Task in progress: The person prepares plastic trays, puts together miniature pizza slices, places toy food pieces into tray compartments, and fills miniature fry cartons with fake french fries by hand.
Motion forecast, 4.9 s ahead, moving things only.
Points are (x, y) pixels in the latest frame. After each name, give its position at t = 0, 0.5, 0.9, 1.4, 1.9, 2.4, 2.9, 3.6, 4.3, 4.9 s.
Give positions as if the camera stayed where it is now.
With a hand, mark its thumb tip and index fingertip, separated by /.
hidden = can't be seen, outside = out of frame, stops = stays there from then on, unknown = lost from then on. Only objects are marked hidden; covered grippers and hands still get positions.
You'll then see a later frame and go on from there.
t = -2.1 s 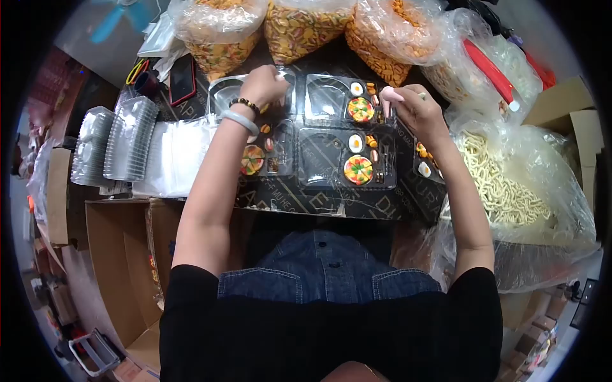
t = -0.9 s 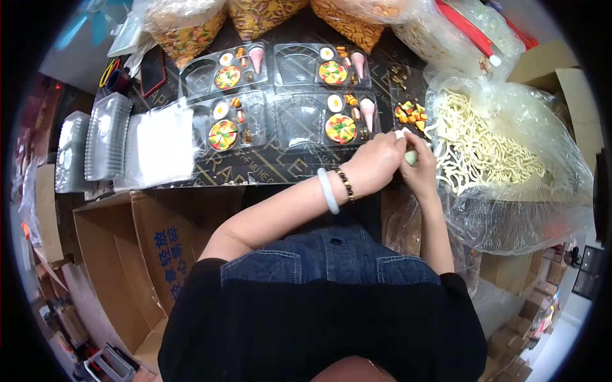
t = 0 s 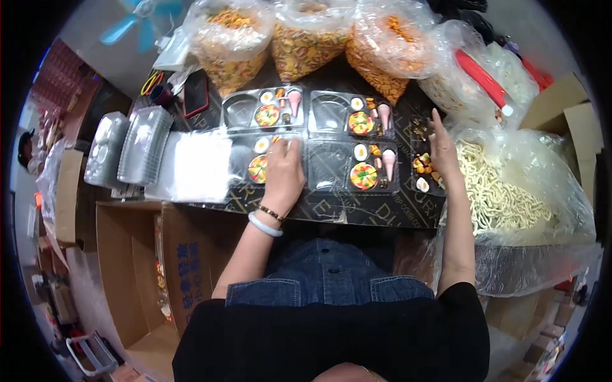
red miniature fry carton: hidden (507, 104) (510, 112) (458, 185) (466, 194) (471, 183) (462, 174) (443, 164) (403, 163) (348, 151)
bunch of pale toy fries: hidden hidden hidden hidden (498, 193) (471, 193) (474, 182) (451, 173) (416, 169) (364, 145)
left hand: (295, 158)/(297, 141) (313, 158)/(312, 139) (392, 173)/(401, 158) (458, 179)/(454, 174) (464, 189)/(462, 184) (475, 185)/(469, 174) (469, 167)/(463, 165) (453, 158)/(444, 153) (415, 157)/(401, 147) (356, 141)/(345, 138)
right hand: (434, 138)/(434, 111) (508, 113)/(509, 120) (509, 117)/(502, 120) (499, 192)/(502, 205) (500, 187)/(500, 185) (471, 193)/(465, 197) (474, 180)/(478, 168) (445, 185)/(453, 170) (416, 167)/(415, 158) (363, 152)/(363, 151)

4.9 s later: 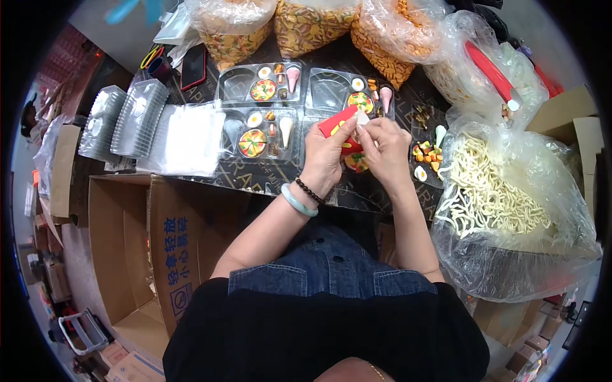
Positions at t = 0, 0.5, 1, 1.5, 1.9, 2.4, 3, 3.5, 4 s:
red miniature fry carton: (342, 129) (316, 85) (337, 92) (350, 97) stops
red miniature fry carton: hidden hidden (519, 94) (515, 103) (462, 165) (462, 188) (477, 189) (470, 187) (469, 187)
bunch of pale toy fries: hidden hidden hidden hidden hidden (481, 176) (480, 183) (471, 185) (470, 179)
left hand: (352, 119)/(341, 117) (320, 89)/(310, 77) (335, 101)/(338, 81) (358, 99)/(362, 77) (456, 153)/(449, 144) (452, 179)/(449, 168) (467, 182)/(465, 174) (462, 180)/(462, 168) (465, 178)/(460, 169)
right hand: (359, 132)/(359, 130) (326, 91)/(329, 92) (436, 77)/(440, 75) (512, 108)/(507, 108) (461, 167)/(455, 174) (475, 181)/(480, 182) (482, 185)/(479, 182) (465, 189)/(469, 178) (465, 189)/(462, 190)

